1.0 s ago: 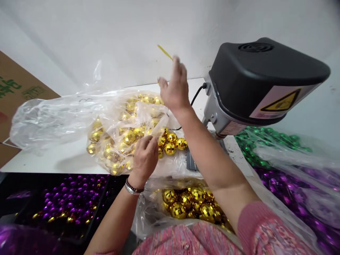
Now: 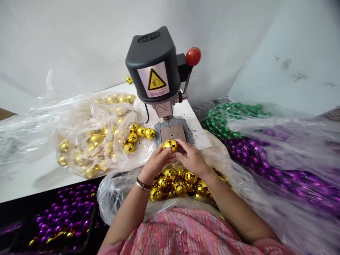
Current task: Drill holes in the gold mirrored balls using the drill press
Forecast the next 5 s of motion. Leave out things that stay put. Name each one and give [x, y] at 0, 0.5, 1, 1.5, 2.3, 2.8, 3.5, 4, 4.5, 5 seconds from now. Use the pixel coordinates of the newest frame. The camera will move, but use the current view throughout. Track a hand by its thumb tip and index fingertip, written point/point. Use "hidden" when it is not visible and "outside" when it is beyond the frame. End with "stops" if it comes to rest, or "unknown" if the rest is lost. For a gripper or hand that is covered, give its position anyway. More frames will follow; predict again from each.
gold mirrored ball: [170, 146] [165, 132] [170, 131] [171, 131] [172, 131] [172, 132] [173, 132] [173, 132] [173, 132] hidden
drill press lever with red knob: [193, 57] [193, 57] [193, 57] [193, 57] [193, 57] [196, 81] [201, 111] [198, 119] [201, 105] [200, 80]
left hand: [172, 148]/[173, 144] [169, 133]/[162, 130] [174, 135]/[166, 128] [173, 138]/[168, 128] [175, 138]/[170, 126] [175, 138]/[170, 125] [176, 138]/[171, 126] [176, 138]/[172, 127] [176, 139]/[172, 128] [152, 140]/[152, 132]
right hand: [174, 152]/[173, 140] [185, 140]/[180, 137] [186, 142]/[181, 142] [170, 133]/[170, 126] [188, 111]/[187, 111] unknown

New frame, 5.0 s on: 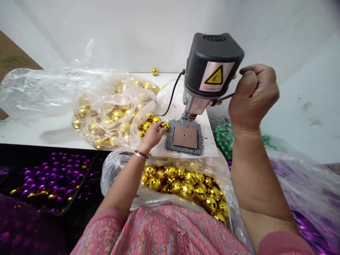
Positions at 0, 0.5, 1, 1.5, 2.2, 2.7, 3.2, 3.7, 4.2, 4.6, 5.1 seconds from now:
gold mirrored ball: [165, 126] [169, 123] [182, 129] [185, 131] [186, 132] [186, 132] hidden hidden hidden hidden hidden
gold mirrored ball: [157, 121] [157, 121] [157, 121] [157, 121] [157, 121] [157, 121] [158, 123] [158, 122] [175, 129] [180, 130] [184, 131]
drill press lever with red knob: [249, 89] [249, 91] [250, 91] [248, 100] [233, 124] [231, 122] [250, 86] [252, 76] [247, 68] stops
left hand: [166, 132]/[166, 124] [172, 126]/[170, 122] [185, 131]/[182, 127] [187, 137]/[184, 124] [188, 138]/[185, 125] [189, 138]/[186, 126] [163, 126]/[163, 122] [158, 126]/[159, 117] [179, 131]/[178, 128] [184, 134]/[181, 125] [186, 137]/[186, 125]
right hand: [254, 71]/[237, 72] [252, 73]/[237, 72] [250, 73]/[235, 73] [246, 85]/[234, 79] [228, 118]/[224, 104] [233, 113]/[225, 103] [257, 69]/[236, 70] [252, 61]/[234, 67] [246, 54]/[240, 66] [247, 53]/[232, 64] [247, 53]/[229, 64]

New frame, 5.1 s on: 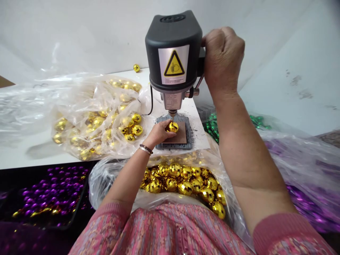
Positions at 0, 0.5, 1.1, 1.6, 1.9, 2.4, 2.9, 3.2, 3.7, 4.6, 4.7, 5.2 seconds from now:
gold mirrored ball: [137, 130] [137, 130] [137, 130] [137, 130] [137, 130] [139, 131] [154, 127] [167, 126] [151, 125] [156, 127] [160, 127] [167, 129]
drill press lever with red knob: [218, 51] [221, 56] [212, 118] [204, 125] [223, 78] [224, 78] [224, 78] [221, 54] [219, 52] stops
left hand: [174, 133]/[174, 121] [176, 134]/[174, 121] [177, 135]/[176, 124] [177, 135]/[175, 125] [176, 135]/[174, 126] [137, 129]/[138, 128] [156, 127]/[156, 121] [170, 126]/[169, 124] [157, 128]/[151, 118] [155, 124]/[156, 123] [158, 124]/[159, 124] [169, 132]/[167, 123]
right hand: [214, 34]/[199, 50] [215, 38]/[201, 52] [205, 108]/[196, 96] [203, 119]/[195, 108] [222, 65]/[202, 64] [226, 60]/[204, 59] [224, 56]/[202, 59] [221, 36]/[201, 51] [218, 33]/[202, 51] [217, 29]/[203, 50] [216, 29]/[202, 50] [220, 28]/[202, 50]

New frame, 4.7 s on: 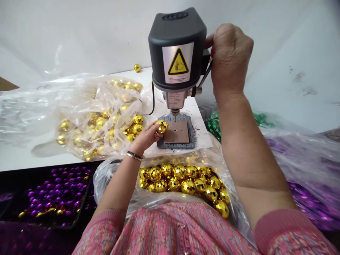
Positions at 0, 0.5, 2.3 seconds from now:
gold mirrored ball: [161, 127] [168, 128] [176, 127]
drill press lever with red knob: [220, 49] [220, 48] [231, 74]
left hand: [160, 124]/[161, 123] [171, 131]/[168, 122] [177, 135]/[174, 120]
right hand: [219, 26]/[205, 47] [223, 24]/[205, 48] [217, 64]/[208, 86]

